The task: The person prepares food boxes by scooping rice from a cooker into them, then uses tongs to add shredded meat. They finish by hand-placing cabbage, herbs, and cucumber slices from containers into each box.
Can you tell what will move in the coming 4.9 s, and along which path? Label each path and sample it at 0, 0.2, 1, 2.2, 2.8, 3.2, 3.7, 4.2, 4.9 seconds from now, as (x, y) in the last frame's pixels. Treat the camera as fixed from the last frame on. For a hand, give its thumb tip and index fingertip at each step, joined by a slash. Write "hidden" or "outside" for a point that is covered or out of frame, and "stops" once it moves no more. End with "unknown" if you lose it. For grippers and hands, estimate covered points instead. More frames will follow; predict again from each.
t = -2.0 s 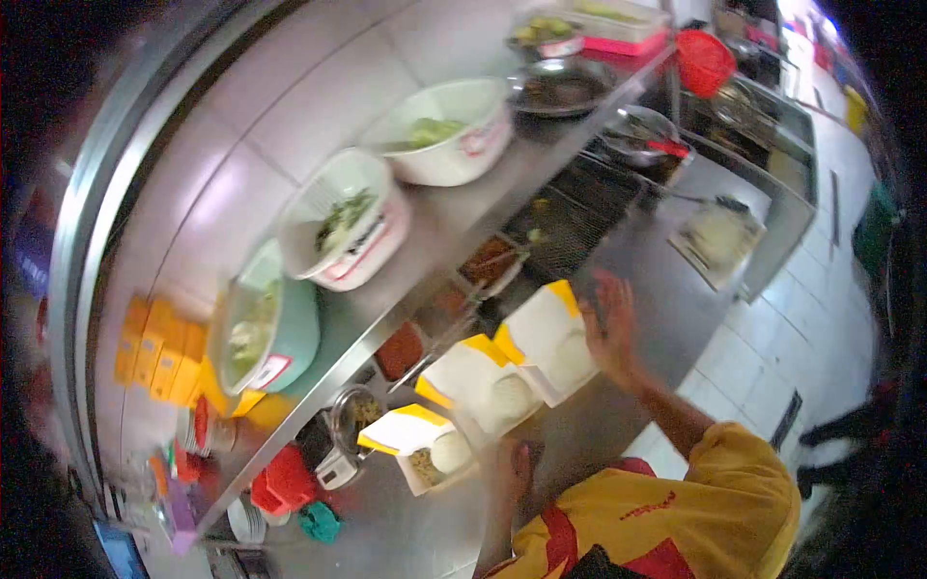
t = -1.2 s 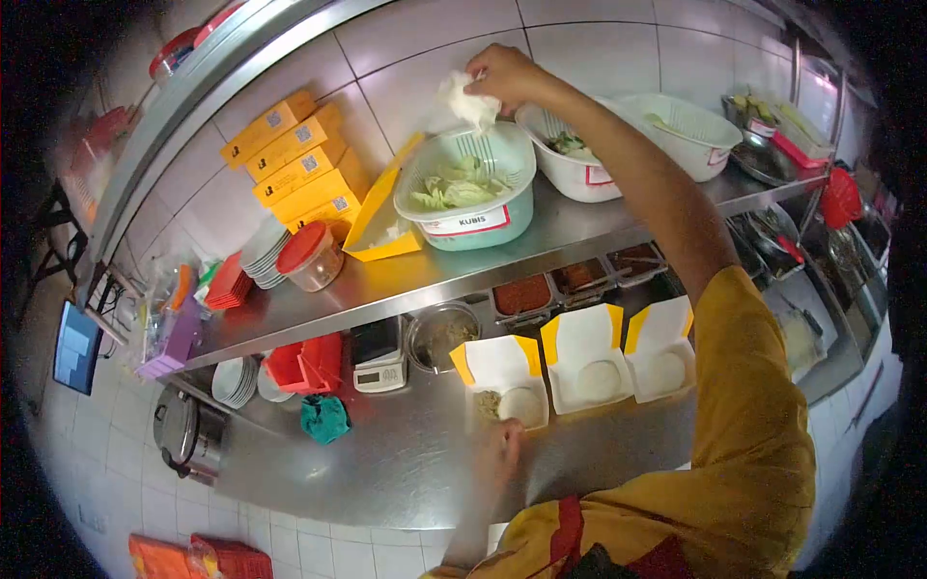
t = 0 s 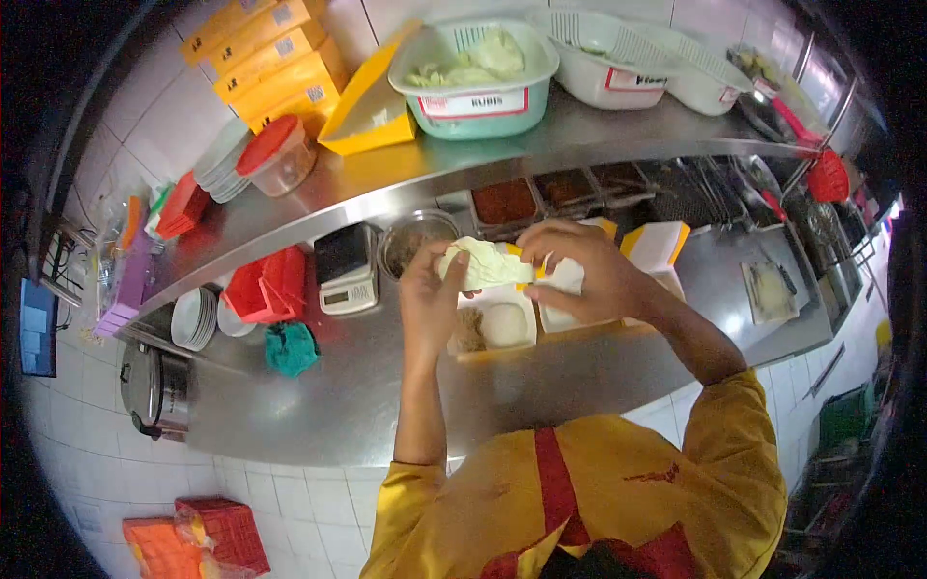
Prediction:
pale cabbage leaf: (487, 265) (509, 296) (504, 304) hidden hidden hidden hidden hidden hidden
pale cabbage leaf: hidden hidden hidden (457, 24) (408, 18) (443, 28) (454, 55) (463, 80) (468, 9)
left hand: (467, 250)/(467, 244) (496, 279)/(492, 273) (506, 307)/(501, 296) (436, 21)/(421, 32) (416, 7)/(419, 11) (435, 25)/(422, 16) (452, 75)/(458, 74) (454, 75)/(464, 55) outside/(465, 0)
right hand: (529, 284)/(528, 252) (524, 298)/(530, 295) (503, 260)/(509, 253) outside/(474, 6) (467, 20)/(462, 3) outside (502, 97)/(496, 88) (505, 96)/(499, 88) outside/(474, 12)

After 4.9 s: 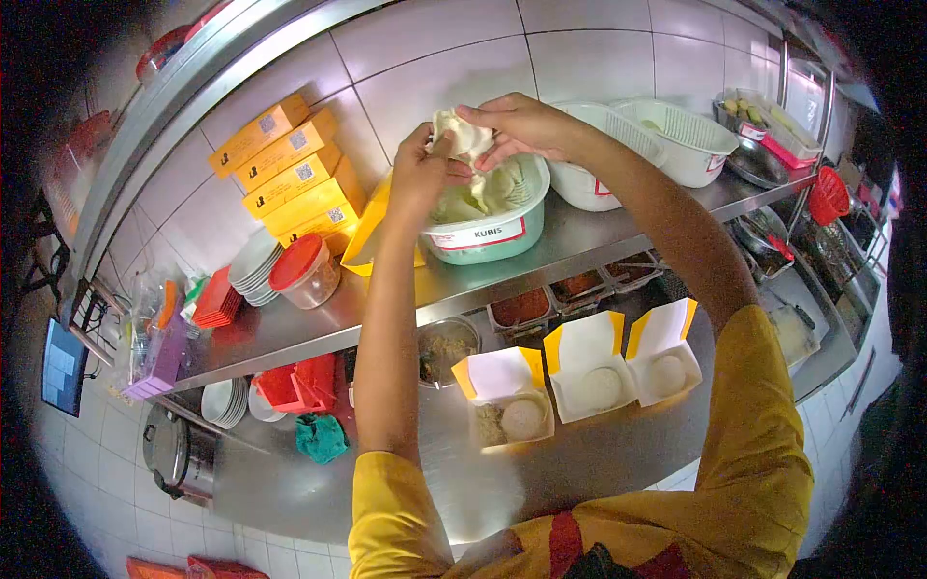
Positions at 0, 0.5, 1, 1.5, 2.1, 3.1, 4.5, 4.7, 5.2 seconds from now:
pale cabbage leaf: hidden (475, 182) (534, 173) (594, 348) (610, 362) stops
pale cabbage leaf: (459, 138) (428, 126) (471, 314) (567, 365) (560, 407) (636, 403) (678, 349) stops
left hand: (459, 128)/(457, 125) (419, 120)/(410, 127) (476, 287)/(487, 269) (583, 351)/(578, 352) (562, 389)/(569, 378) (652, 398)/(649, 394) (672, 349)/(670, 348) (636, 352)/(666, 357) (562, 442)/(591, 430)
right hand: (461, 111)/(466, 137) (485, 201)/(478, 169) (576, 144)/(545, 151) (604, 354)/(612, 344) (619, 357)/(620, 352) (662, 391)/(655, 395) (695, 326)/(699, 323) (656, 336)/(653, 312) (569, 166)/(554, 145)

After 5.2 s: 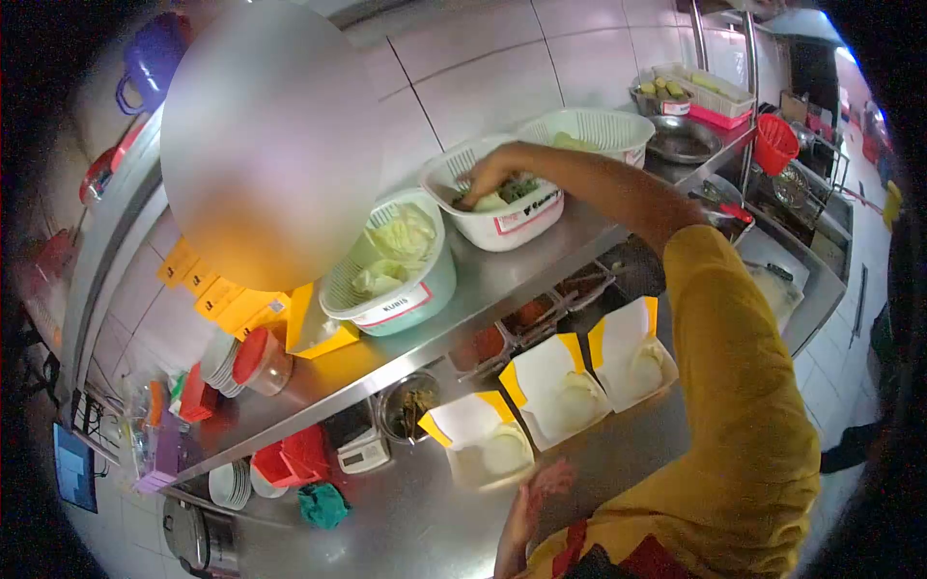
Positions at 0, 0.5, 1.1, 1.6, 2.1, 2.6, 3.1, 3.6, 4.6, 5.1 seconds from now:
white plastic herb basket: (495, 195) (495, 195) (495, 195) (503, 199) (481, 501) (449, 542) stops
green herb sprig: hidden hidden hidden hidden hidden hidden (496, 533) (485, 526) (499, 426) (499, 426)
left hand: (523, 477)/(559, 457) (495, 475)/(538, 462) (502, 452)/(541, 443) (505, 449)/(521, 429) (399, 539)/(418, 521) (418, 562)/(400, 561) (446, 549)/(440, 544) (440, 538)/(438, 530) (444, 524)/(442, 516) (437, 529)/(436, 524)
right hand: (477, 206)/(461, 188) (470, 152)/(467, 149) (464, 110)/(461, 103) (540, 257)/(536, 226) (539, 550)/(528, 547) (477, 532)/(469, 531) (464, 529)/(464, 526) (462, 518)/(460, 519) (500, 447)/(501, 448) (516, 438)/(516, 435)

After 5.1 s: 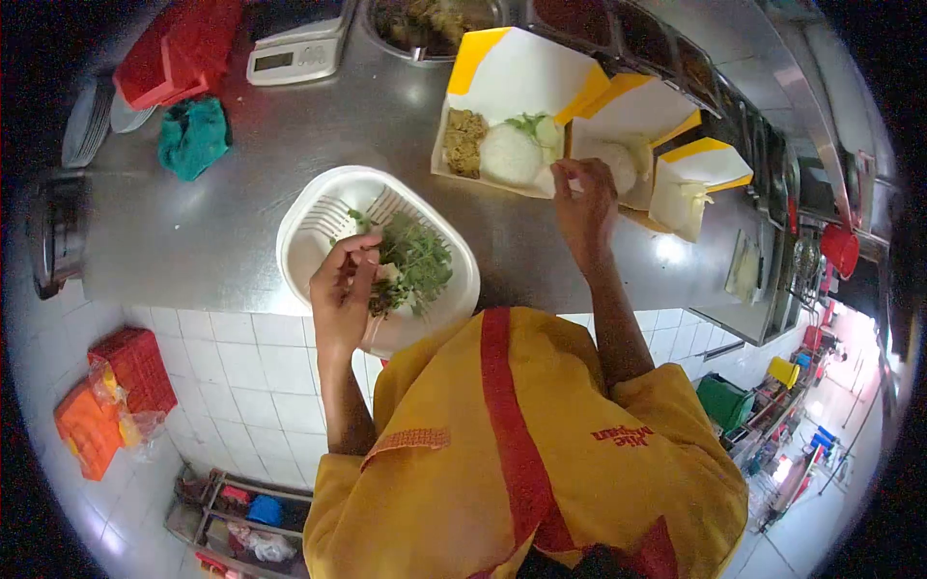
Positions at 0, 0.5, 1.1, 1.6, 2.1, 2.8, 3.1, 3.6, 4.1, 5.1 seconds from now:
green herb sprig: hidden (411, 242) (445, 240) (411, 256) (398, 267) (637, 155) stops
green herb sprig: hidden hidden hidden hidden hidden hidden hidden (400, 273) (405, 304) (393, 318)
left hand: (378, 251)/(377, 239) (361, 265)/(339, 271) (402, 283)/(394, 252) (382, 285)/(391, 281) (348, 287)/(378, 286) (387, 272)/(386, 256) (360, 288)/(359, 300) (354, 294)/(337, 318) (368, 295)/(379, 268) (374, 291)/(377, 279)
right hand: (557, 165)/(561, 161) (415, 270)/(414, 264) (447, 254)/(440, 250) (427, 276)/(416, 259) (433, 283)/(426, 263) (669, 151)/(672, 144) (646, 160)/(649, 153) (422, 268)/(417, 266) (426, 292)/(419, 282) (400, 296)/(403, 303)

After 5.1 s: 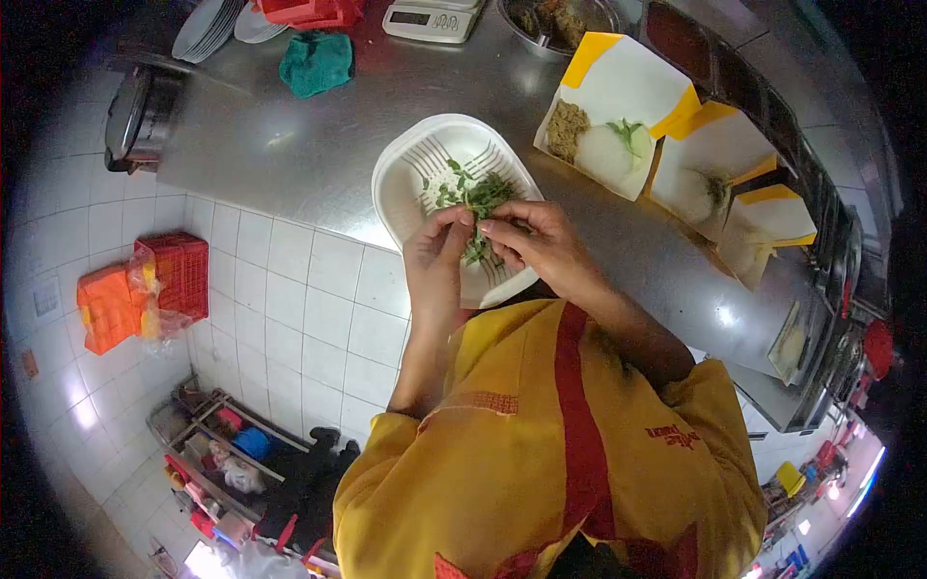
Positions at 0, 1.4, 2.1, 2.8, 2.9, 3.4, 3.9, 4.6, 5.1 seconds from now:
green herb sprig: (477, 239) (525, 233) (615, 248) (657, 267) (683, 273) (757, 249) stops
left hand: (465, 213)/(470, 207) (514, 218)/(516, 210) (578, 256)/(589, 229) (641, 260)/(651, 251) (671, 264)/(680, 257) (728, 276)/(736, 270) (723, 273)/(734, 262) (403, 194)/(391, 230) (381, 258)/(374, 257)
right hand: (487, 225)/(486, 235) (580, 181)/(521, 199) (657, 218)/(610, 217) (683, 267)/(671, 251) (705, 276)/(695, 255) (769, 252)/(767, 250) (726, 288)/(730, 274) (734, 241)/(732, 234) (514, 201)/(510, 203)

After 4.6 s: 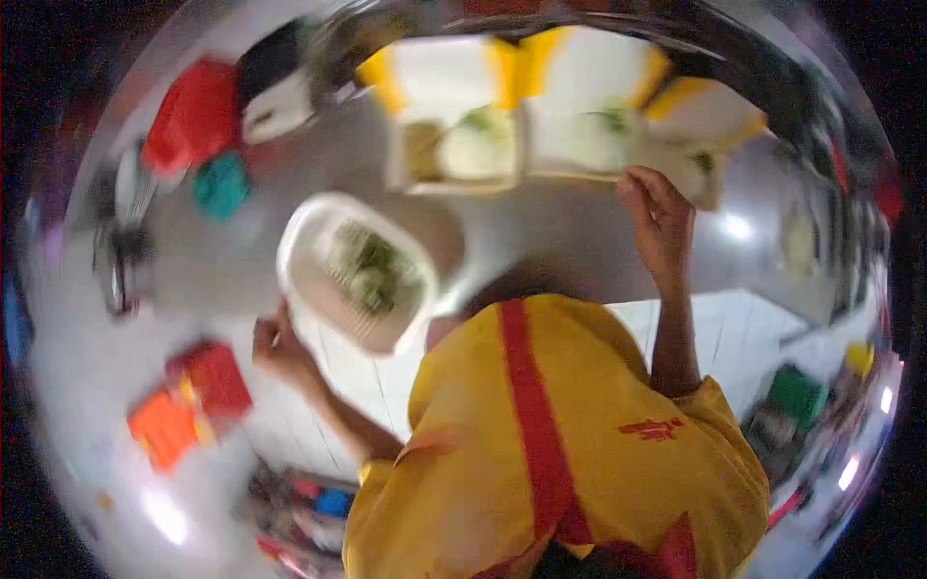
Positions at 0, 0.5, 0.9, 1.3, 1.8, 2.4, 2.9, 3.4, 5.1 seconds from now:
green herb sprig: hidden hidden (377, 251) (346, 299) (375, 280) (354, 292) (357, 282) (548, 184) hidden
left hand: (281, 298)/(287, 327) (299, 344)/(294, 346) (297, 331)/(291, 331) (307, 307)/(310, 302) (365, 296)/(365, 275) (311, 284)/(332, 267) (360, 292)/(360, 283) (466, 155)/(455, 146) unknown
right hand: (631, 180)/(631, 170) (375, 256)/(376, 257) (396, 264)/(398, 259) (355, 300)/(366, 302) (390, 278)/(392, 276) (361, 282)/(364, 287) (363, 275)/(366, 280) (546, 194)/(546, 201) unknown

